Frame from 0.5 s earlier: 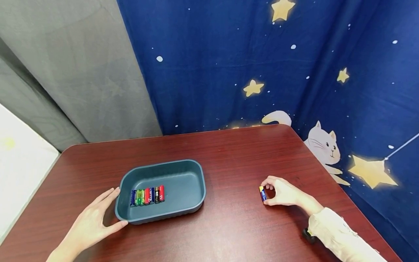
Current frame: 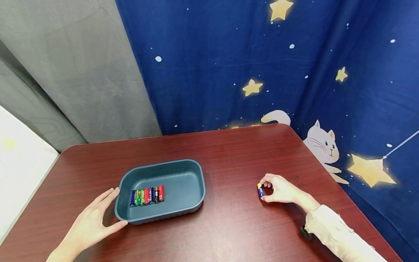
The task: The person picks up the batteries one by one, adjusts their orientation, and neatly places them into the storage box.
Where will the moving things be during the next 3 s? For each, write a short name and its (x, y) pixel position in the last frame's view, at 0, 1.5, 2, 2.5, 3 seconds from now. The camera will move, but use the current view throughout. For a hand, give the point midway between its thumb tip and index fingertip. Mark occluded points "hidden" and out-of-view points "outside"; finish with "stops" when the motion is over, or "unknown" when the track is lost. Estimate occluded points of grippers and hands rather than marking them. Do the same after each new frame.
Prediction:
blue battery with yellow tip: (261, 191) (181, 173) (171, 184) (166, 191) (166, 192)
right hand: (258, 193) (178, 176) (167, 186) (163, 192) (163, 194)

